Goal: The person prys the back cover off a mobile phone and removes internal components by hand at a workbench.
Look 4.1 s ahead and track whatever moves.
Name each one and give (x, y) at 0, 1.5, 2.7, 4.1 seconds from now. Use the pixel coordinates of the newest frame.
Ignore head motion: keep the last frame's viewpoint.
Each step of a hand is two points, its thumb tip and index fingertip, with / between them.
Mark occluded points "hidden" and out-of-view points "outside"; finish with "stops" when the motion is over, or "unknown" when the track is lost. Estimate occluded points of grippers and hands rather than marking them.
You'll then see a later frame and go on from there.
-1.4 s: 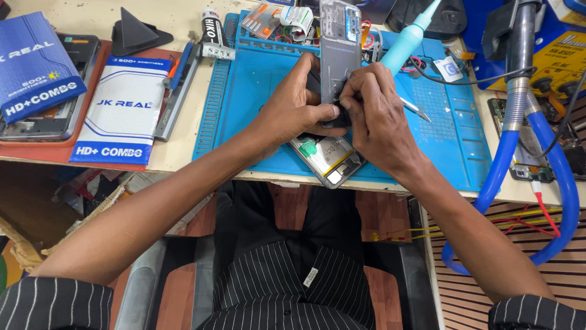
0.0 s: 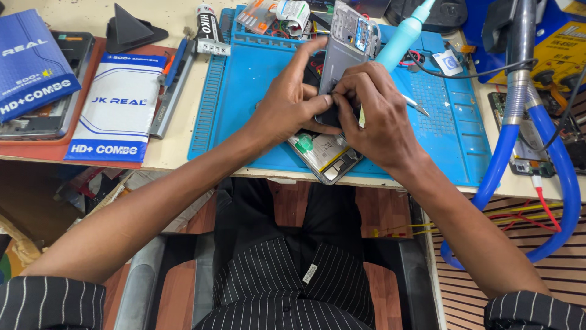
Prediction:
grey phone back cover: (344, 64) (338, 55) (342, 83) (339, 86)
left hand: (329, 101)/(327, 36) (324, 88)/(316, 59) (335, 106)/(337, 70) (332, 100)/(339, 64)
right hand: (340, 99)/(344, 93) (378, 64)/(382, 62) (341, 102)/(349, 97) (350, 95)/(356, 96)

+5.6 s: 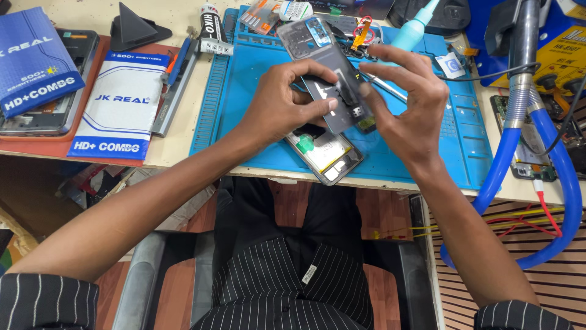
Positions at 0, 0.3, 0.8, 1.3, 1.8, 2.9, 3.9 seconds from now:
grey phone back cover: (323, 73) (317, 68) (325, 74) (339, 92) (343, 119) (329, 140) (330, 129)
left hand: (333, 105)/(335, 83) (333, 96)/(334, 77) (326, 108)/(327, 74) (334, 108)/(339, 78) (332, 108)/(344, 59) (332, 95)/(321, 106) (337, 86)/(327, 96)
right hand: (368, 91)/(367, 73) (345, 99)/(351, 89) (377, 74)/(383, 73) (409, 81)/(380, 59) (379, 86)/(380, 60) (357, 102)/(354, 77) (366, 84)/(359, 66)

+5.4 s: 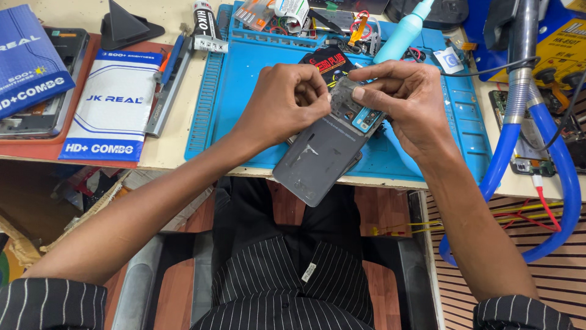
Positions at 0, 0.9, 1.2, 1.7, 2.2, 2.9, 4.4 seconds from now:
grey phone back cover: (330, 139) (332, 143) (331, 144) (335, 142) (338, 153) (344, 148) (341, 133)
left hand: (330, 100)/(322, 100) (330, 101)/(324, 102) (326, 112)/(326, 98) (325, 68)/(306, 92) (334, 127)/(324, 125) (336, 114)/(335, 117) (335, 122)/(334, 107)
right hand: (358, 95)/(354, 76) (356, 93)/(354, 74) (350, 99)/(345, 80) (355, 94)/(350, 76) (350, 107)/(345, 84) (359, 101)/(353, 78) (336, 106)/(333, 94)

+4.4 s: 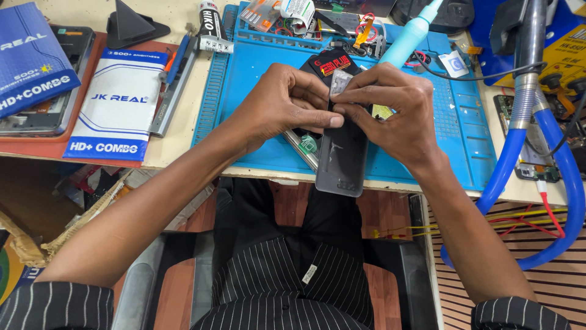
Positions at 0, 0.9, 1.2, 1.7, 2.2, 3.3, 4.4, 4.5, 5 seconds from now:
grey phone back cover: (344, 134) (340, 135) (338, 135) (327, 136) (320, 135) (329, 127) (343, 122) (345, 121) (339, 126)
left hand: (339, 122)/(338, 107) (335, 118)/(335, 103) (334, 116)/(335, 103) (326, 110)/(337, 89) (320, 112)/(329, 71) (327, 108)/(326, 62) (339, 109)/(343, 80) stops
right hand: (339, 107)/(337, 95) (340, 106)/(351, 98) (349, 101)/(354, 94) (362, 80)/(356, 86) (384, 66)/(375, 75) (371, 82)/(371, 79) (343, 94)/(348, 89) (346, 94)/(346, 89) (339, 100)/(344, 95)

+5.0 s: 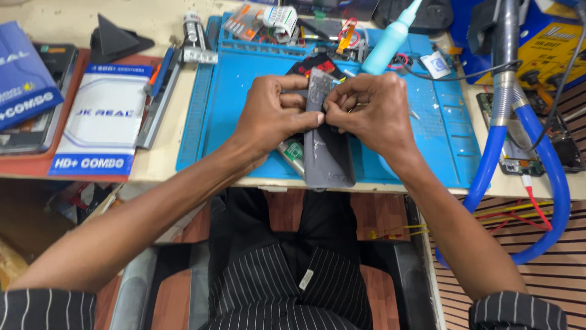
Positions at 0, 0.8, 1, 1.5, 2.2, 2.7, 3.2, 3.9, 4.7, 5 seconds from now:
left hand: (322, 116)/(324, 86) (324, 115)/(328, 90) (325, 117)/(329, 92) (329, 112)/(333, 89) (323, 112)/(327, 87) (319, 106)/(328, 91) (318, 105)/(324, 92) (316, 105)/(315, 71) (318, 113)/(311, 67) (317, 113)/(327, 76)
right hand: (326, 104)/(331, 98) (330, 103)/(330, 99) (330, 104)/(332, 102) (334, 96)/(334, 96) (334, 100)/(331, 94) (331, 106)/(329, 96) (328, 110)/(336, 98) (377, 64)/(365, 86) (342, 96)/(338, 96) (337, 95)/(332, 102)

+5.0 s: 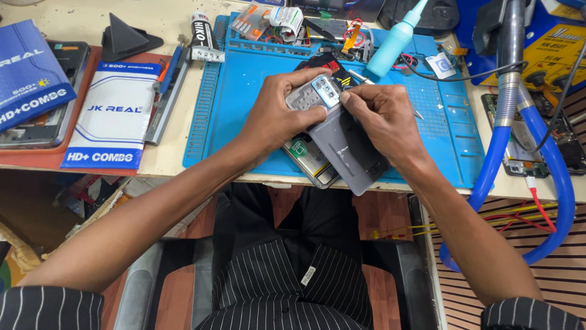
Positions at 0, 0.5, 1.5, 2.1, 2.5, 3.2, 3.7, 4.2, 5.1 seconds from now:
grey phone back cover: (337, 132) (337, 132) (337, 133) (341, 142) (337, 139) (337, 137) (339, 140) (337, 140) (342, 146)
left hand: (324, 113)/(333, 76) (323, 112)/(329, 71) (324, 112)/(332, 75) (327, 120)/(337, 80) (323, 120)/(333, 77) (324, 116)/(332, 73) (325, 119)/(335, 76) (324, 119)/(335, 75) (338, 120)/(339, 90)

